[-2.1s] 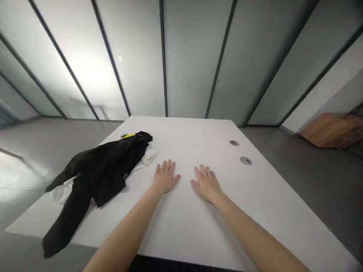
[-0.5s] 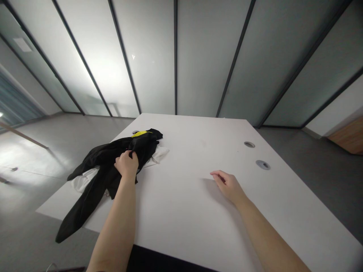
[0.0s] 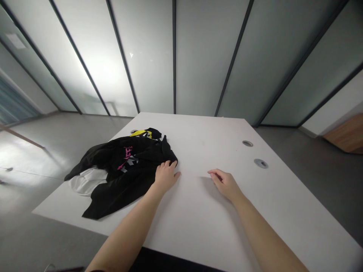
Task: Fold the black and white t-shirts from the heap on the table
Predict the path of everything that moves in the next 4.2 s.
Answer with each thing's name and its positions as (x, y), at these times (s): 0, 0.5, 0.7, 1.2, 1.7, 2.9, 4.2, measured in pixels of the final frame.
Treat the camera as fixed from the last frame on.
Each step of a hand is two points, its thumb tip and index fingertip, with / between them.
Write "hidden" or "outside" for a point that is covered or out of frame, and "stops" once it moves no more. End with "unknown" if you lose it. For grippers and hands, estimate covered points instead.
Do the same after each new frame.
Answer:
black t-shirt with Nike logo: (136, 180) (139, 180) (151, 178) (163, 171) (181, 174) (193, 176) (202, 168)
left hand: (178, 171)/(177, 162) (175, 169)/(175, 172) (193, 175)/(195, 173) (186, 170)/(191, 169) (171, 165)/(171, 161) (184, 169)/(182, 160) (187, 172)/(185, 164)
right hand: (211, 174)/(207, 176) (209, 174)/(205, 175) (204, 176)/(200, 171) (208, 177)/(204, 177) (221, 165)/(227, 172) (213, 183)/(219, 186) (214, 175)/(220, 180)

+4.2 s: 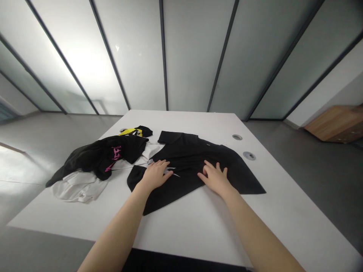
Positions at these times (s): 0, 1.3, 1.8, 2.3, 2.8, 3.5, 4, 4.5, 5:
black t-shirt with Nike logo: (187, 166) (188, 162) (187, 162) (189, 161) (190, 158) (192, 165) (192, 168) (188, 169) (187, 168)
left hand: (172, 171)/(170, 163) (162, 163)/(159, 158) (163, 154)/(163, 156) (167, 158)/(164, 153) (155, 159)/(152, 153) (152, 165)/(154, 156) (150, 159)/(149, 154) (150, 153)/(148, 148) (171, 161)/(168, 153)
right hand: (199, 173)/(205, 177) (210, 165)/(214, 165) (209, 159)/(202, 161) (205, 161)/(198, 166) (229, 156)/(231, 149) (229, 175)/(220, 166) (215, 164)/(215, 162) (191, 179)/(195, 168) (187, 179)/(191, 164)

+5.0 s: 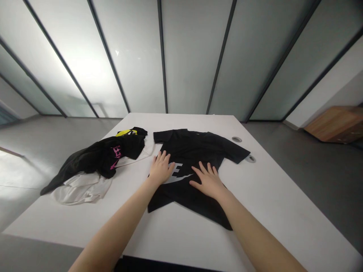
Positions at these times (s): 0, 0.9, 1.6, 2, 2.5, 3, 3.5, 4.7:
black t-shirt with Nike logo: (188, 170) (187, 167) (190, 169) (190, 166) (188, 158) (190, 156) (188, 163) (193, 182)
left hand: (172, 164)/(170, 155) (175, 174)/(171, 162) (173, 177)/(168, 163) (172, 175)/(169, 169) (177, 177)/(174, 163) (180, 183)/(179, 176) (176, 185)/(174, 183) (178, 172)/(172, 161)
right hand: (189, 181)/(192, 166) (206, 167)/(202, 162) (225, 170)/(221, 165) (233, 176)/(230, 171) (201, 174)/(198, 170) (206, 173)/(208, 163) (198, 176)/(199, 179) (206, 170)/(210, 161)

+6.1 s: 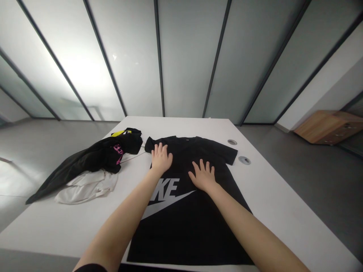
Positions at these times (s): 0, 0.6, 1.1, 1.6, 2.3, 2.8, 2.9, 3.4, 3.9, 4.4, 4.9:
black t-shirt with Nike logo: (186, 187) (189, 197) (186, 195) (192, 201) (192, 213) (188, 213) (188, 213) (189, 217) (186, 200) (189, 198) (189, 195)
left hand: (169, 155)/(164, 146) (180, 176)/(172, 164) (160, 156)/(154, 151) (179, 157)/(174, 152) (182, 172)/(174, 164) (170, 160)/(164, 153) (166, 161)/(160, 154) (182, 171)/(173, 162) (181, 156)/(171, 149) (166, 160)/(160, 153) (181, 163)/(175, 155)
right hand: (189, 172)/(194, 162) (200, 170)/(205, 168) (204, 160)/(209, 154) (188, 160)/(192, 154) (188, 170)/(195, 163) (198, 161)/(203, 154) (202, 161)/(207, 155) (186, 172)/(194, 163) (185, 159)/(191, 152) (199, 163)/(202, 156) (187, 171)/(193, 162)

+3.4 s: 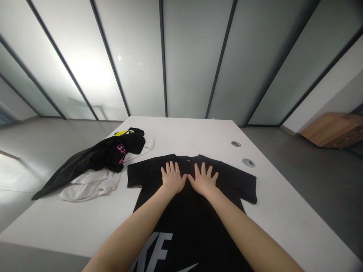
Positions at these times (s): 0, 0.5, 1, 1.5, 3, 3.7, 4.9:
black t-shirt with Nike logo: (191, 219) (187, 201) (191, 199) (191, 196) (189, 190) stops
left hand: (185, 172)/(175, 163) (183, 157)/(174, 150) (168, 161)/(163, 153) (183, 164)/(178, 155) (184, 162)/(177, 153) (174, 167)/(169, 158) (142, 153)/(146, 148)
right hand: (188, 174)/(196, 164) (188, 160)/(194, 153) (202, 164)/(205, 157) (189, 172)/(195, 163) (187, 167)/(192, 158) (210, 165)/(213, 160) (202, 163)/(199, 163)

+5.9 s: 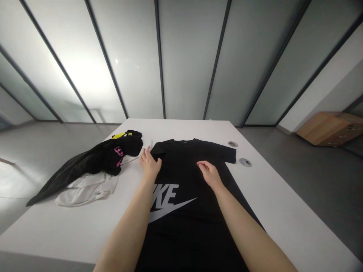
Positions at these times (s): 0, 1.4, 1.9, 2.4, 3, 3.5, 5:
black t-shirt with Nike logo: (189, 193) (190, 192) (189, 193) (189, 199) (189, 205) (185, 201) (188, 201)
left hand: (159, 159)/(153, 150) (165, 161)/(162, 157) (161, 164)/(158, 156) (168, 170)/(165, 165) (168, 157)/(164, 150) (168, 155)/(165, 149) (179, 168)/(170, 159)
right hand: (199, 164)/(196, 164) (175, 150)/(174, 149) (162, 160)/(163, 152) (173, 165)/(174, 158) (179, 171)/(187, 161) unknown

